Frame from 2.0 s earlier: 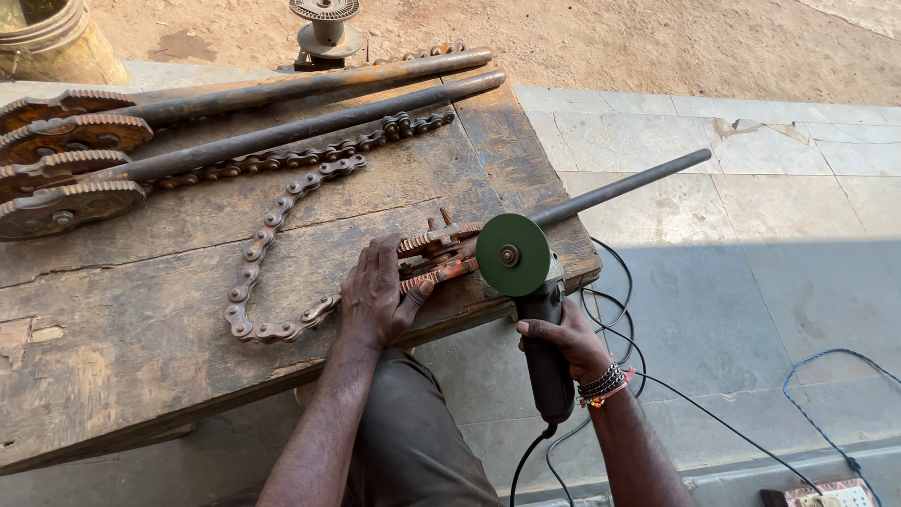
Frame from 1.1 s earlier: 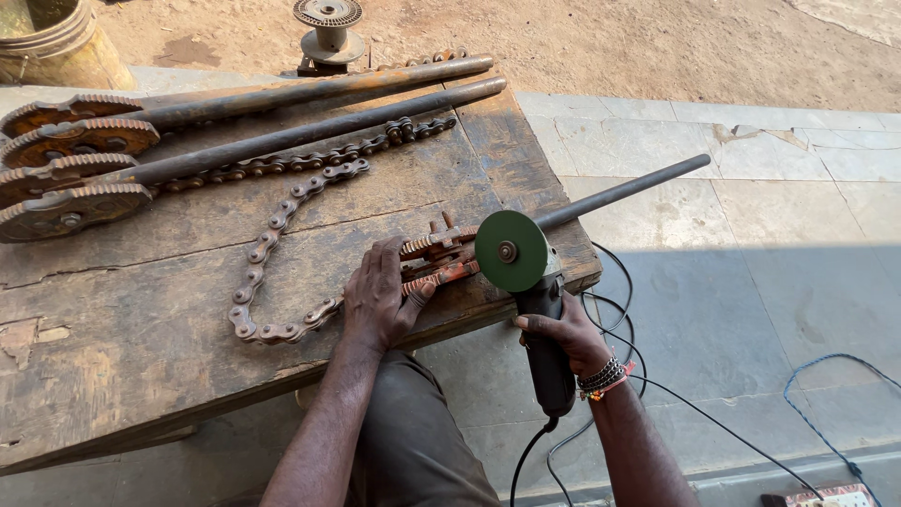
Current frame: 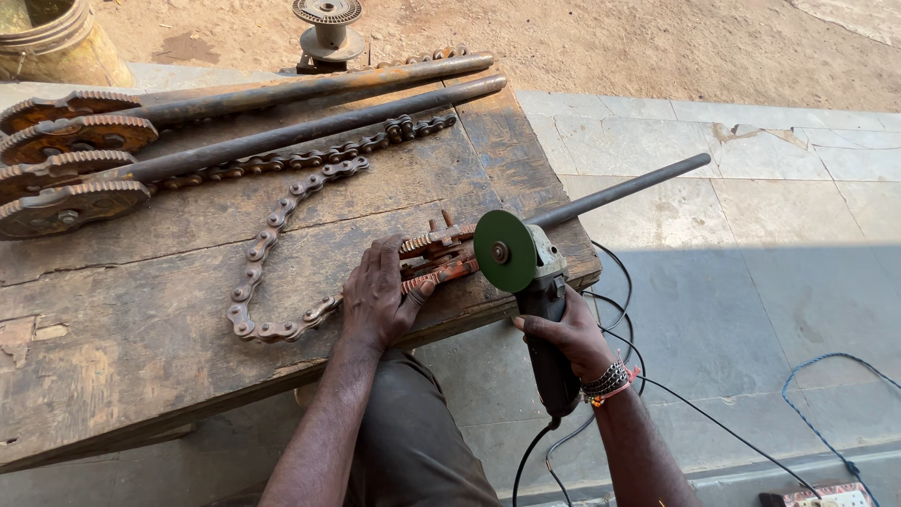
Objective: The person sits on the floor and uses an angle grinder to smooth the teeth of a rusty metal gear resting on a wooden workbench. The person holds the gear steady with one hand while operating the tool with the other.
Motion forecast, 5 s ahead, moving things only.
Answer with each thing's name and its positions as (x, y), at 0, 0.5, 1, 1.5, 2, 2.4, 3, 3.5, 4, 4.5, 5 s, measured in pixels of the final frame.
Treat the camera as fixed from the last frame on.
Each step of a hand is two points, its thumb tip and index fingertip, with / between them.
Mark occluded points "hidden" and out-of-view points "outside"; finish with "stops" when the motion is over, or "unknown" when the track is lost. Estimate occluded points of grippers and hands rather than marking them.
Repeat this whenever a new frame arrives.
right hand: (520, 324)/(532, 293) (517, 320)/(529, 287) (534, 331)/(546, 306) (522, 323)/(532, 295) (521, 325)/(531, 295) (519, 317)/(530, 288) stops

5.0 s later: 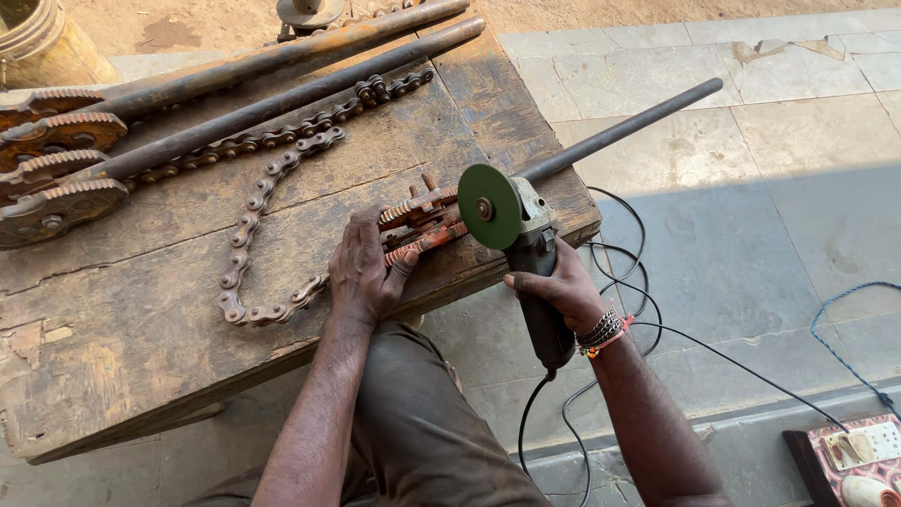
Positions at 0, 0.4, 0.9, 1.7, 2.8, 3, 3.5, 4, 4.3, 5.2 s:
angle grinder with green disc: (528, 253) (536, 267) (534, 264) (549, 268) (533, 258) (536, 263) (535, 257) (533, 251) (535, 257) (534, 260)
left hand: (420, 251)/(379, 205) (421, 251)/(379, 204) (428, 261)/(379, 205) (404, 267)/(375, 206) stops
right hand: (511, 281)/(523, 245) (519, 293)/(529, 255) (516, 292)/(527, 255) (532, 295)/(543, 264) (515, 285)/(527, 250) (519, 289)/(530, 255) (520, 284)/(529, 249) (517, 280)/(527, 245) (519, 285)/(528, 250) (517, 288)/(527, 251)

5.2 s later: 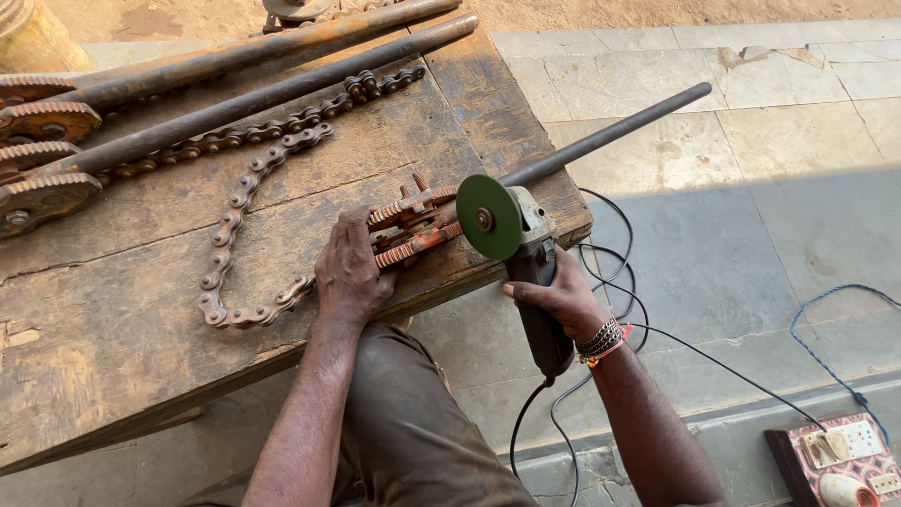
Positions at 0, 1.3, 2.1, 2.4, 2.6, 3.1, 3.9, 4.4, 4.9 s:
angle grinder with green disc: (527, 262) (526, 263) (520, 249) (534, 281) (547, 277) (529, 260) stops
right hand: (509, 290)/(520, 252) (506, 293)/(520, 251) (503, 278)/(518, 236) (518, 307)/(531, 269) (529, 303)/(538, 272) (514, 287)/(521, 254) stops

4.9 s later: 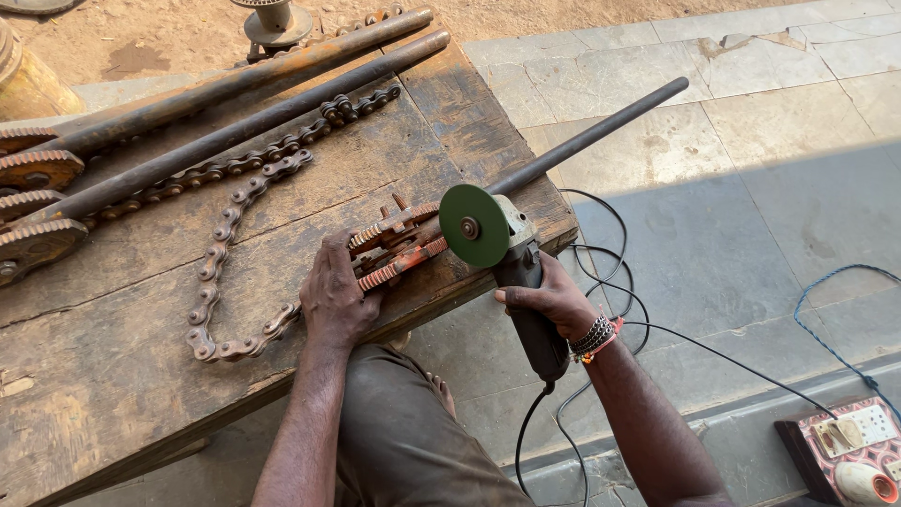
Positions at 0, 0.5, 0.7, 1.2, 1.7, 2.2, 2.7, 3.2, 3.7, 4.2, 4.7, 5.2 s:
chain pipe wrench with red toothed jaws: (400, 242) (400, 242) (400, 242) (400, 240) (400, 240) (401, 241) (402, 242) (399, 242) (398, 242) (397, 244) (386, 254) (390, 251)
left hand: (381, 285)/(350, 232) (396, 281)/(349, 230) (398, 281)/(348, 230) (398, 280)/(348, 228) (396, 282)/(347, 227) (393, 285)/(347, 229) (389, 286)/(347, 230) (389, 284)/(345, 228) (392, 284)/(345, 228) (389, 280)/(343, 234) (383, 286)/(344, 242) (374, 286)/(340, 238)

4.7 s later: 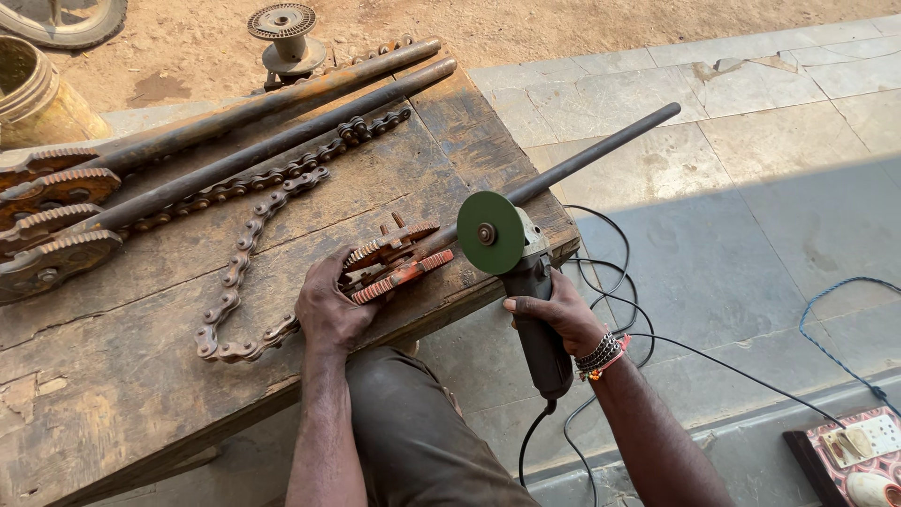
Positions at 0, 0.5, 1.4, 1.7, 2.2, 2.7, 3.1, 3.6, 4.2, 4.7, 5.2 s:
angle grinder with green disc: (524, 280) (514, 280) (511, 281) (509, 280) (509, 276) (507, 272) (513, 283) stops
left hand: (394, 291)/(357, 249) (386, 292)/(353, 245) stops

